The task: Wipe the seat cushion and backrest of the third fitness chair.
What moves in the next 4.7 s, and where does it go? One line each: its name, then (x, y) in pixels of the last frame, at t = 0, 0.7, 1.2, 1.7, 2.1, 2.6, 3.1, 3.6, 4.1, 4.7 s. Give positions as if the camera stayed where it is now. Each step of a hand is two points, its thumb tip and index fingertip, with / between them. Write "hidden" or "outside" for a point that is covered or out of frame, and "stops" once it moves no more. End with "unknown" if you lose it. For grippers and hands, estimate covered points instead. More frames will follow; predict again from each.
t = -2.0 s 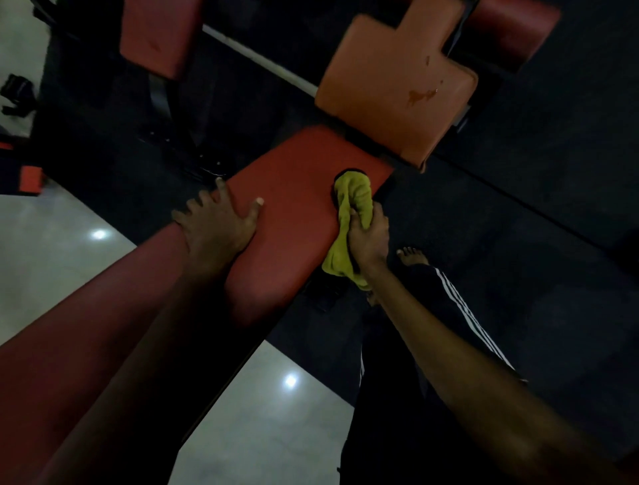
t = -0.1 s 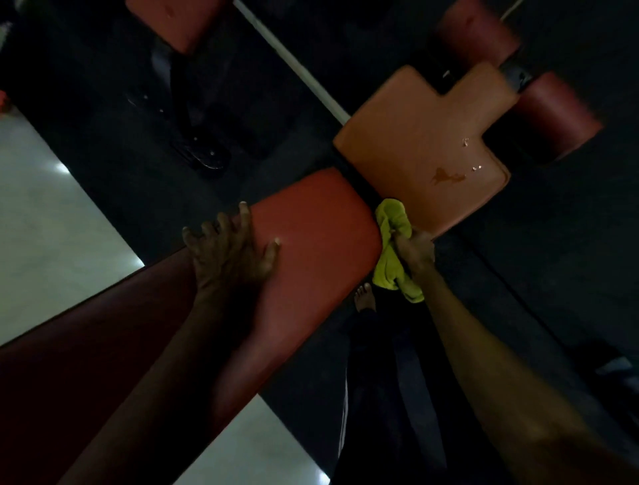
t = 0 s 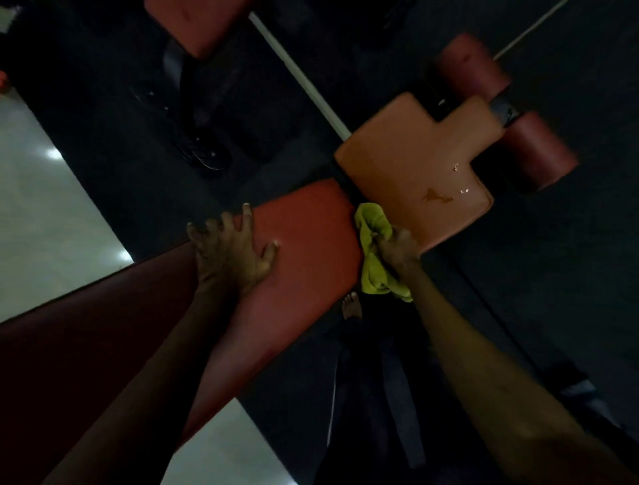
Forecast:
yellow cleaning cloth: (376, 251) (249, 251) (23, 330) outside outside outside outside (14, 331) (117, 291) (165, 267)
left hand: (272, 243)/(239, 213) (80, 269)/(57, 254) outside outside outside outside outside outside outside outside
right hand: (374, 236)/(379, 237) (205, 232)/(229, 222) outside outside outside outside outside outside (86, 279)/(92, 265) (138, 257)/(150, 239)

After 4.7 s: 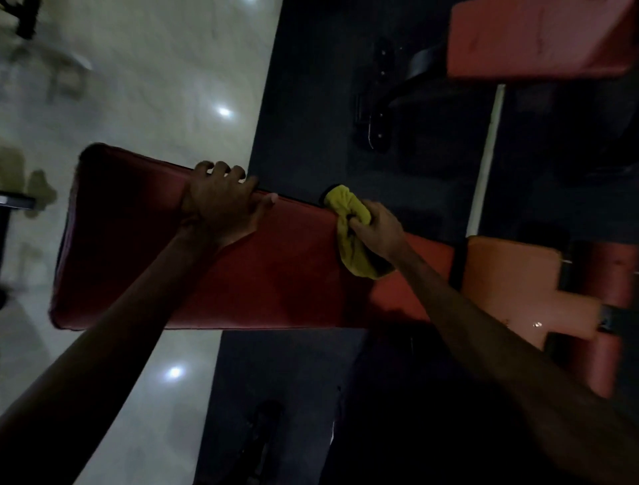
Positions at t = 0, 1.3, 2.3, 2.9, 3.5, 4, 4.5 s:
yellow cleaning cloth: (352, 233) (388, 240) (421, 248) (444, 250) (440, 296) (471, 341) (531, 331)
left hand: (271, 197)/(245, 189) (346, 238)/(325, 207) (393, 243)/(375, 222) (407, 243)/(384, 235) (407, 243)/(387, 232) (418, 269)/(406, 252) (453, 354)/(441, 341)
right hand: (351, 219)/(355, 208) (385, 228)/(384, 224) (421, 234)/(425, 235) (443, 236)/(448, 242) (449, 283)/(456, 288) (480, 331)/(483, 322) (520, 322)/(535, 298)

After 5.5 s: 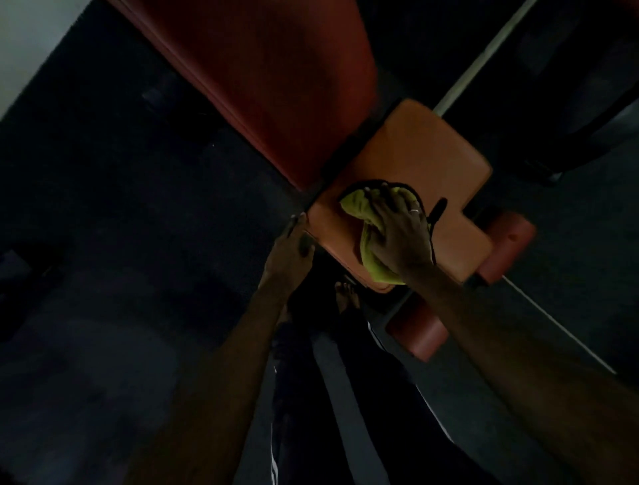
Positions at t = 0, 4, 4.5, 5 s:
yellow cleaning cloth: (379, 230) hidden hidden (454, 192)

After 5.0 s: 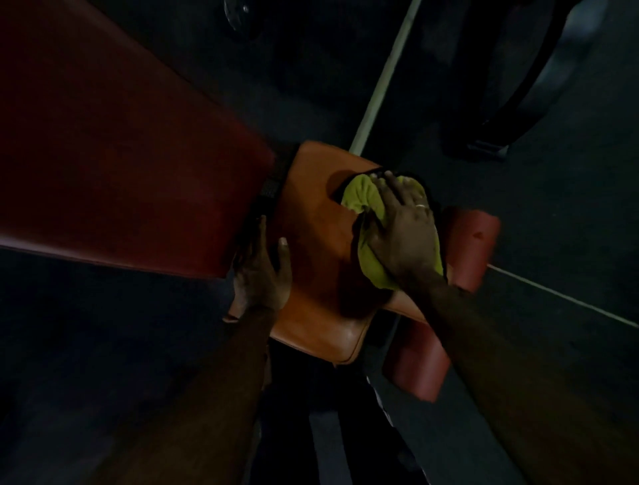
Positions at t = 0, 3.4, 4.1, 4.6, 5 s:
yellow cleaning cloth: (384, 228) (421, 302) (443, 354) (437, 346) (435, 340)
left hand: (281, 239)/(258, 215) (333, 357)/(289, 348) (409, 378)/(387, 369) (414, 378)/(396, 364) (414, 379)/(401, 366)
right hand: (369, 211)/(381, 178) (417, 299)/(407, 263) (429, 358)/(412, 338) (424, 353)/(417, 331) (424, 351)/(413, 331)

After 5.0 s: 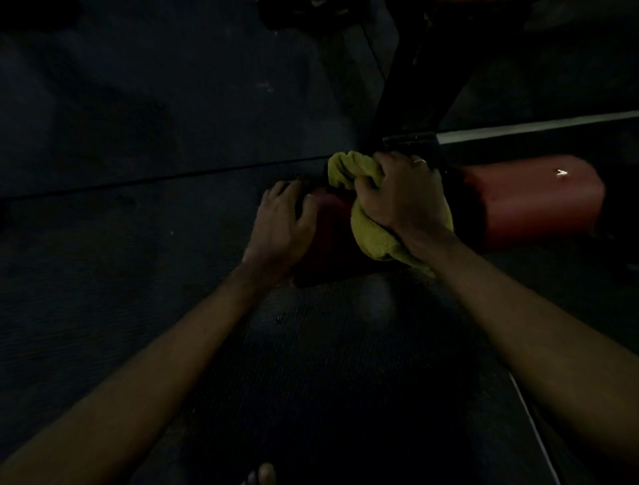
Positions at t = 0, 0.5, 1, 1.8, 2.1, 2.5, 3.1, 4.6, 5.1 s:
yellow cleaning cloth: (381, 212) (374, 212) (370, 223) (323, 212) (364, 213) (315, 182) (361, 243) (375, 232) (535, 207)
left hand: (309, 197)/(312, 189) (302, 197)/(309, 198) (298, 200)/(304, 191) (271, 251)/(277, 225) (270, 250)/(277, 227) (272, 252)/(272, 224) (284, 210)/(306, 194) (309, 220)/(313, 192) (422, 222)/(415, 184)
right hand: (361, 174)/(373, 168) (358, 185)/(372, 173) (352, 190)/(368, 180) (285, 182)/(293, 172) (340, 188)/(352, 183) (283, 181)/(304, 183) (336, 229)/(365, 198) (360, 219)/(371, 185) (552, 185)/(567, 152)

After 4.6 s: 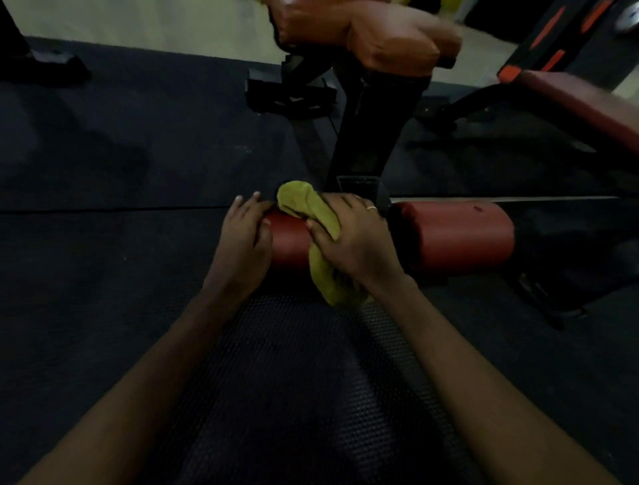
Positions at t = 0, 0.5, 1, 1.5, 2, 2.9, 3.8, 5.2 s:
yellow cleaning cloth: (323, 240) (457, 226) (468, 231) (464, 230) (454, 237) (470, 248) (439, 209) hidden
left hand: (264, 223)/(270, 202) (364, 232)/(359, 205) (421, 231)/(407, 195) (421, 227)/(406, 195) (414, 222)/(404, 197) (417, 222)/(416, 193) (405, 225)/(381, 220) (418, 226)/(421, 192)
right hand: (309, 224)/(321, 199) (466, 207)/(474, 184) (465, 204)/(477, 205) (462, 208)/(470, 198) (454, 223)/(464, 207) (463, 242)/(484, 232) (423, 195)/(423, 196) unknown

